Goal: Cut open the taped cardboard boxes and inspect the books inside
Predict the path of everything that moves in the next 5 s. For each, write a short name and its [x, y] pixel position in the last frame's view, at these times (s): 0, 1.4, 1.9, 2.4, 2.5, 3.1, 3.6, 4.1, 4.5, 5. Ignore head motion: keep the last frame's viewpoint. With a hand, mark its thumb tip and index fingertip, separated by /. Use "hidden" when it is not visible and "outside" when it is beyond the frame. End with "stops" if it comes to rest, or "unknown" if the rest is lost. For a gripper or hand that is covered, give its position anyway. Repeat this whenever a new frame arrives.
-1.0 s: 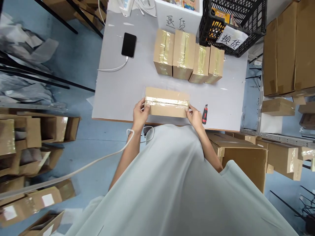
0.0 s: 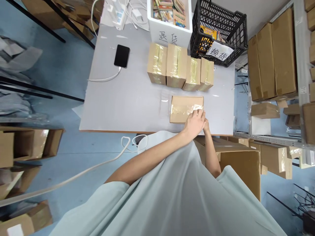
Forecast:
long taped cardboard box with white label: [187, 109] [163, 113] [165, 112] [164, 110] [164, 110] [164, 110] [164, 110] [169, 113] [167, 111] [167, 110]
row of four taped cardboard boxes: [181, 68] [181, 68] [181, 68] [177, 67] [177, 66] [202, 75] [203, 71] stops
red and black utility knife: [198, 120] [198, 120] [198, 120] [198, 120] [198, 120] [198, 120] [199, 117] [197, 110] [162, 113] [157, 113]
right hand: [200, 116]/[198, 117] [151, 133]/[149, 120] [185, 115]/[187, 112] [195, 83]/[212, 84] [195, 83]/[210, 84] [215, 93]/[225, 96] [198, 120]/[201, 117] [197, 105]/[197, 109] [163, 114]/[167, 114] [158, 114]/[163, 113]

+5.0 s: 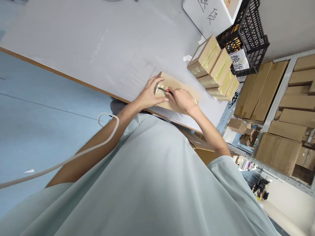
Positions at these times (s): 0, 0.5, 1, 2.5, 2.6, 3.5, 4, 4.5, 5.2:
long taped cardboard box with white label: [175, 94] [177, 93] [178, 97] [169, 95] [164, 92] [189, 103] stops
red and black utility knife: [169, 92] [169, 92] [196, 106] [196, 114] [199, 116] [207, 107] [214, 109] [189, 105] [184, 101]
left hand: [168, 101]/[164, 79] [168, 101]/[163, 79] [169, 100]/[162, 79] [156, 81]/[153, 72] [149, 76]/[145, 68] unknown
right hand: [165, 92]/[168, 94] [168, 93]/[168, 93] [192, 105]/[192, 105] [190, 111]/[187, 113] [193, 111]/[189, 114] [203, 106]/[200, 104] [207, 107]/[202, 104] [180, 106]/[178, 98] [179, 104]/[177, 99]

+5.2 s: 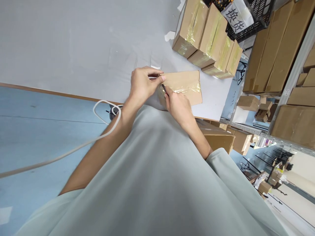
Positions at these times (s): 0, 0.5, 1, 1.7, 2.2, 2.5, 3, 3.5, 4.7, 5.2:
long taped cardboard box with white label: [180, 90] [180, 91] [181, 92] [171, 93] [167, 91] [167, 91] [166, 90] [166, 91] [139, 85] [173, 90]
red and black utility knife: [165, 91] [168, 102] [179, 104] [192, 105] [192, 102] [190, 100] [190, 96] [189, 105] [175, 101] [199, 96]
left hand: [164, 79]/[164, 75] [169, 75]/[165, 78] [165, 80]/[163, 78] [160, 68]/[159, 66] [187, 95]/[188, 90] [189, 96]/[190, 89] [191, 92]/[190, 92] [189, 94]/[194, 90] [124, 78]/[126, 70] [149, 85]/[150, 80]
right hand: [166, 95]/[165, 90] [171, 106]/[167, 101] unknown

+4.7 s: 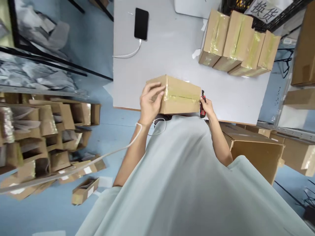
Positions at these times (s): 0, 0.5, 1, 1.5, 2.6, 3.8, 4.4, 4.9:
long taped cardboard box with white label: [175, 96] [201, 95] [199, 95] [198, 95] [204, 98] [203, 101] [192, 98] [216, 93]
red and black utility knife: [203, 105] [226, 97] [197, 98] [193, 98] [211, 99] [231, 107] [232, 111] [245, 94]
left hand: [166, 92]/[167, 87] [181, 95]/[182, 90] [183, 100]/[185, 92] [186, 103]/[185, 91] [189, 100]/[186, 91] [190, 98]/[186, 93] [173, 94]/[169, 90] [196, 98]/[191, 94]
right hand: [200, 95]/[202, 102] [223, 96]/[222, 100] [195, 99]/[195, 99] [190, 99]/[193, 99] [215, 99]/[212, 100] [231, 108]/[227, 109] [227, 104]/[225, 110] [236, 95]/[236, 93]

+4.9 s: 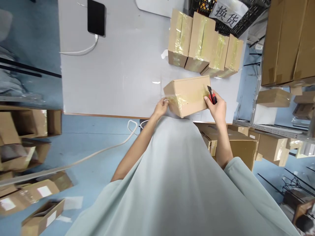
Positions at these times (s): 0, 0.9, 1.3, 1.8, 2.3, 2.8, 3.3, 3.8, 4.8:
red and black utility knife: [212, 96] [206, 98] [178, 100] [178, 102] [176, 102] [174, 102] [177, 109] [178, 114] [210, 100]
left hand: [169, 101]/[165, 97] [176, 99]/[172, 80] [177, 100]/[173, 83] [178, 99]/[173, 83] [178, 100]/[173, 84] [177, 102]/[173, 86] [178, 103]/[175, 90] [179, 102]/[174, 88] [183, 115]/[173, 100]
right hand: [203, 97]/[205, 95] [199, 98]/[204, 90] [174, 102]/[176, 93] [173, 103]/[177, 103] [173, 104]/[175, 105] [175, 105]/[175, 108] [179, 114]/[179, 115] [181, 117]/[179, 118] [206, 98]/[206, 97]

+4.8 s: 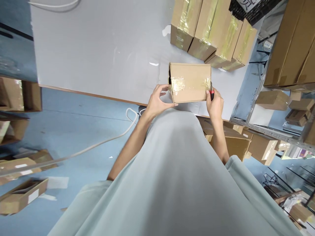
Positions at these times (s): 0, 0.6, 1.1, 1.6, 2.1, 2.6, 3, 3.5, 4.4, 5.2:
long taped cardboard box with white label: [190, 83] [188, 85] [187, 81] [185, 81] [185, 81] [186, 82] [181, 82] [181, 84] [180, 83] [180, 80]
red and black utility knife: [212, 92] [211, 92] [174, 94] [173, 93] [174, 94] [211, 96] [205, 100] [204, 95] [204, 96] [205, 108]
left hand: [180, 105]/[171, 86] [177, 106]/[169, 92] [175, 102]/[171, 89] [177, 100]/[172, 92] [174, 100]/[169, 93] [167, 97]/[154, 77] [200, 86]/[202, 78] [202, 91]/[203, 82] [204, 106]/[202, 87] [205, 105]/[204, 82]
right hand: [208, 90]/[208, 88] [208, 90]/[209, 87] [174, 96]/[172, 98] [175, 96]/[176, 97] [172, 97]/[174, 93] [207, 86]/[206, 94] [202, 94]/[199, 101] [203, 95]/[201, 91] [203, 96]/[200, 96] [205, 110]/[203, 110]

